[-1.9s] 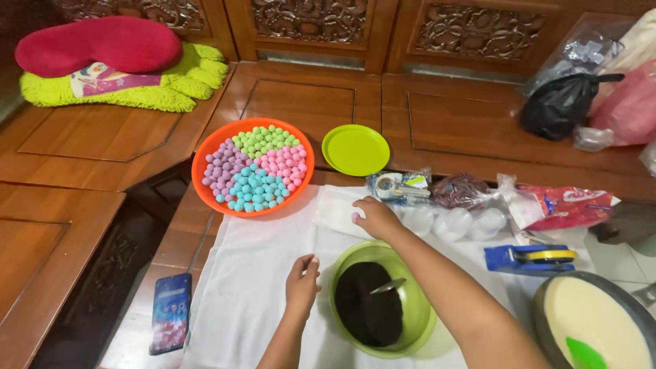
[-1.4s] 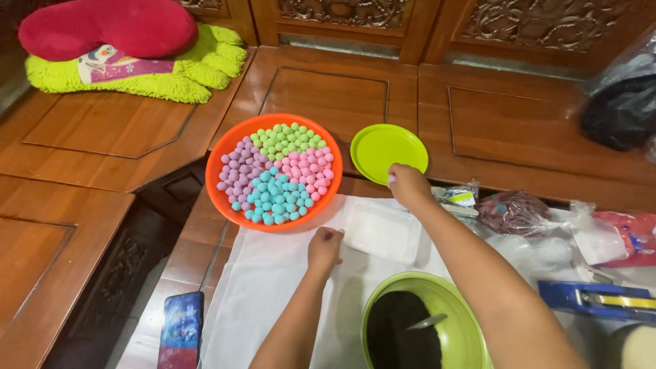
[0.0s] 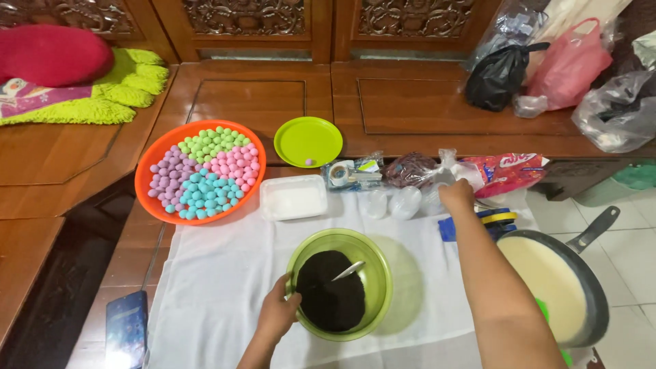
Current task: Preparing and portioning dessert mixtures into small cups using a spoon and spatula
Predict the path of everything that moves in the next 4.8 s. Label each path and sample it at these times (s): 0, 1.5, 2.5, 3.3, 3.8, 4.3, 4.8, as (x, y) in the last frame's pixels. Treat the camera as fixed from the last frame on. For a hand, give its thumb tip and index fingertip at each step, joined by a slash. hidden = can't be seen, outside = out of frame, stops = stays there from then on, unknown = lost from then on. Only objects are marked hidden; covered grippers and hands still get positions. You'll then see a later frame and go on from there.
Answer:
green bowl of dark crumbs: (338, 284) (338, 284) (338, 284) (335, 270) (364, 249) (382, 268) (382, 268)
stack of clear plastic cups: (441, 195) (374, 304) (393, 329) (444, 300) (453, 290) (429, 294) (347, 310)
left hand: (296, 298)/(289, 274) (354, 296)/(345, 268) (393, 324)/(385, 290) (303, 289)/(276, 277) (323, 273)/(313, 262) (370, 276)/(342, 251) (330, 317)/(335, 277)
right hand: (443, 187)/(456, 188) (371, 330)/(382, 287) outside/(405, 317) (430, 327)/(457, 282) (436, 318)/(469, 275) (410, 323)/(441, 280) (417, 265)/(437, 245)

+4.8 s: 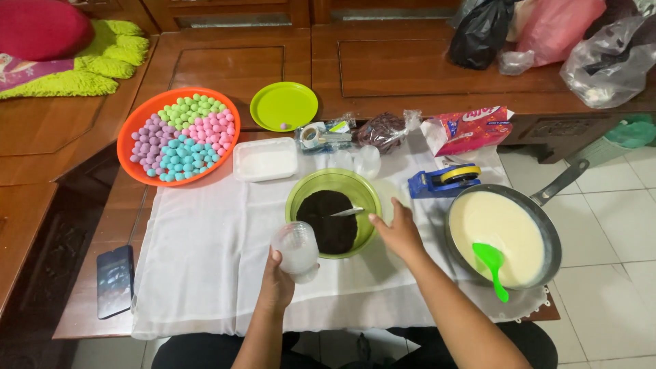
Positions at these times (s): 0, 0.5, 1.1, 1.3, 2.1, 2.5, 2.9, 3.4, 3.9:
stack of clear plastic cups: (296, 249) (288, 245) (289, 253) (289, 251) (293, 252) (292, 255) (295, 254) (302, 248) (313, 238)
blue tape dispenser: (444, 181) (444, 181) (454, 182) (455, 180) (411, 156) (415, 148) (411, 158) stops
frying pan of cream mixture: (502, 238) (502, 238) (502, 238) (502, 238) (502, 238) (502, 238) (502, 238) (489, 246) (491, 246)
left hand: (278, 253)/(292, 226) (266, 249)/(285, 226) (269, 255)/(283, 229) (270, 254)/(284, 229) (271, 255)/(288, 229) (272, 258)/(288, 231) (273, 258)/(292, 231) (279, 249)/(297, 224) (295, 238)/(307, 214)
right hand: (373, 216)/(396, 198) (368, 211)/(372, 215) (416, 187)/(417, 187) (418, 190)/(418, 189) (393, 186)/(393, 185) (400, 178)/(398, 177) (450, 186)/(430, 174) (551, 211)/(537, 196) (584, 253)/(581, 257)

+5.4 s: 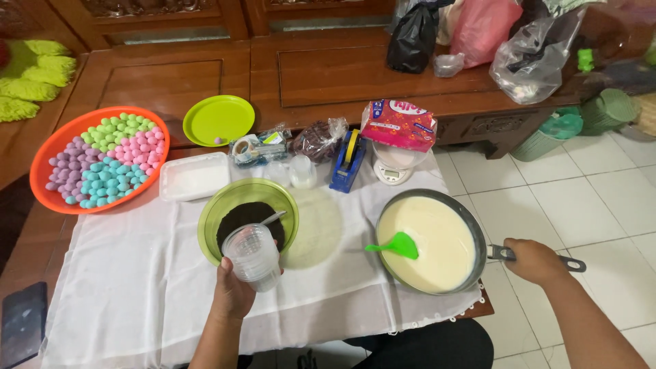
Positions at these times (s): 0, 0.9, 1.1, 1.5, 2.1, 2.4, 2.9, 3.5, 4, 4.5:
stack of clear plastic cups: (253, 256) (329, 272) (349, 270) (337, 267) (332, 267) (336, 270) (337, 274) stops
left hand: (225, 262)/(254, 233) (317, 284)/(329, 246) (343, 297)/(341, 252) (348, 293)/(333, 246) (341, 291)/(322, 248) (340, 293)/(326, 252) (336, 295)/(324, 254) stops
right hand: (516, 262)/(511, 262) (481, 314)/(466, 294) (393, 284)/(391, 264) (349, 253)/(349, 249) (339, 251)/(341, 251) (314, 218)/(323, 214) (312, 212)/(310, 203) (294, 215)/(297, 218) (302, 217)/(294, 213) (301, 222)/(297, 222)

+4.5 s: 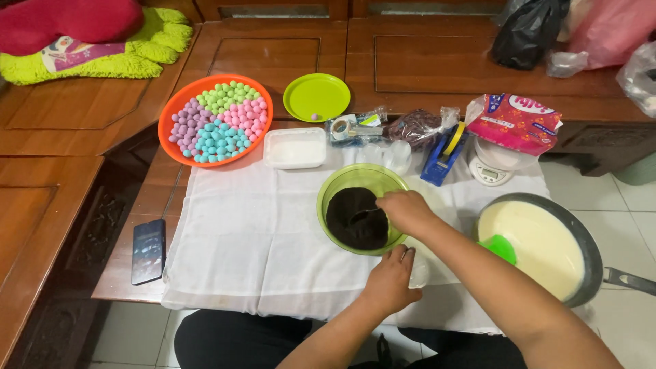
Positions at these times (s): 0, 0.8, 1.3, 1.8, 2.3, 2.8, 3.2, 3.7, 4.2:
metal spoon: (370, 210) (389, 207) (391, 218) (404, 202) (378, 210) (398, 194) (383, 206) hidden hidden
small clear plastic cup: hidden (414, 268) (328, 241) (347, 216) (356, 216) (344, 212) (344, 218) (369, 225) (370, 226)
left hand: (416, 292)/(411, 249) (421, 297)/(416, 249) (349, 255)/(317, 220) (369, 233)/(343, 201) (378, 231)/(356, 201) (365, 222)/(335, 198) (369, 229)/(335, 203) (388, 240)/(364, 208) (390, 240)/(369, 210)
right hand: (391, 210)/(386, 210) (398, 208)/(397, 208) (404, 220)/(401, 219) (424, 201)/(421, 199) (400, 206)/(399, 211) (424, 194)/(428, 196) (391, 216)/(393, 219) (370, 216)/(372, 210) (372, 214)/(374, 209)

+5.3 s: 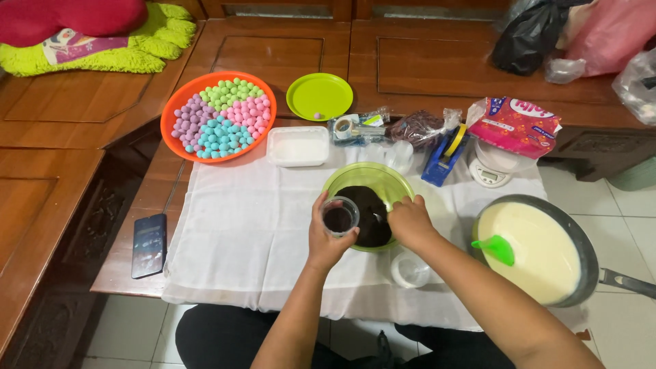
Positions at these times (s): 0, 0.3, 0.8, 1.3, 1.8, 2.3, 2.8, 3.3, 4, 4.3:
metal spoon: (384, 213) (385, 211) (393, 211) (386, 208) (392, 217) (392, 215) (405, 213) stops
small clear plastic cup: (339, 216) (341, 224) (357, 224) (352, 223) (351, 208) (370, 215) (365, 208) (368, 205) (376, 209) (380, 210)
left hand: (358, 232)/(327, 194) (363, 232)/(331, 210) (376, 236)/(350, 207) (378, 231)/(340, 210) (354, 224)/(351, 195) (358, 216)/(370, 201) (358, 228)/(354, 200) (363, 223)/(368, 194) (369, 207)/(373, 194) (366, 209)/(369, 201)
right hand: (391, 220)/(393, 220) (397, 208)/(396, 207) (419, 210)/(422, 209) (401, 211)/(403, 208) (408, 218)/(408, 220) (407, 216)/(403, 213) (383, 216)/(377, 184) (381, 203)/(377, 195) (389, 204)/(384, 199) (389, 201)/(384, 194)

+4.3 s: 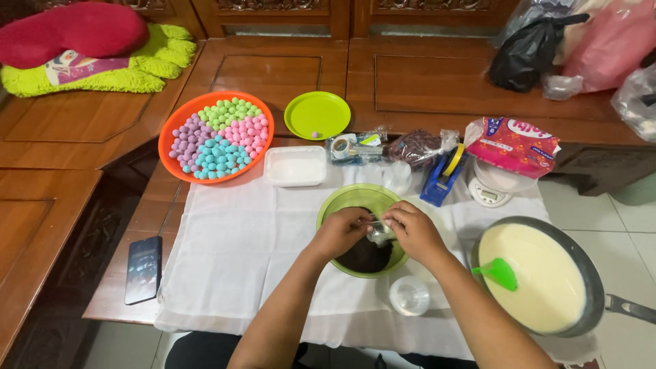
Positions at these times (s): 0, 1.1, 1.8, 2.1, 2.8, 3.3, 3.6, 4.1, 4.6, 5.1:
metal spoon: (405, 236) (405, 236) (405, 236) (405, 236) (405, 236) (390, 237) (391, 238) (373, 228) (377, 236) (383, 227)
small clear plastic cup: (379, 232) (322, 116) (325, 122) stops
small clear plastic cup: hidden hidden hidden hidden (415, 282) (361, 243) (334, 251) (308, 249) (322, 247) (359, 230)
left hand: (365, 230)/(368, 221) (329, 147)/(331, 129) (397, 314)/(404, 280) (404, 316)/(416, 274) (414, 311)/(411, 266) (343, 231)/(359, 216) (347, 279)/(328, 233) (325, 260)/(310, 235) (344, 263)/(323, 234) (376, 247)/(357, 210)

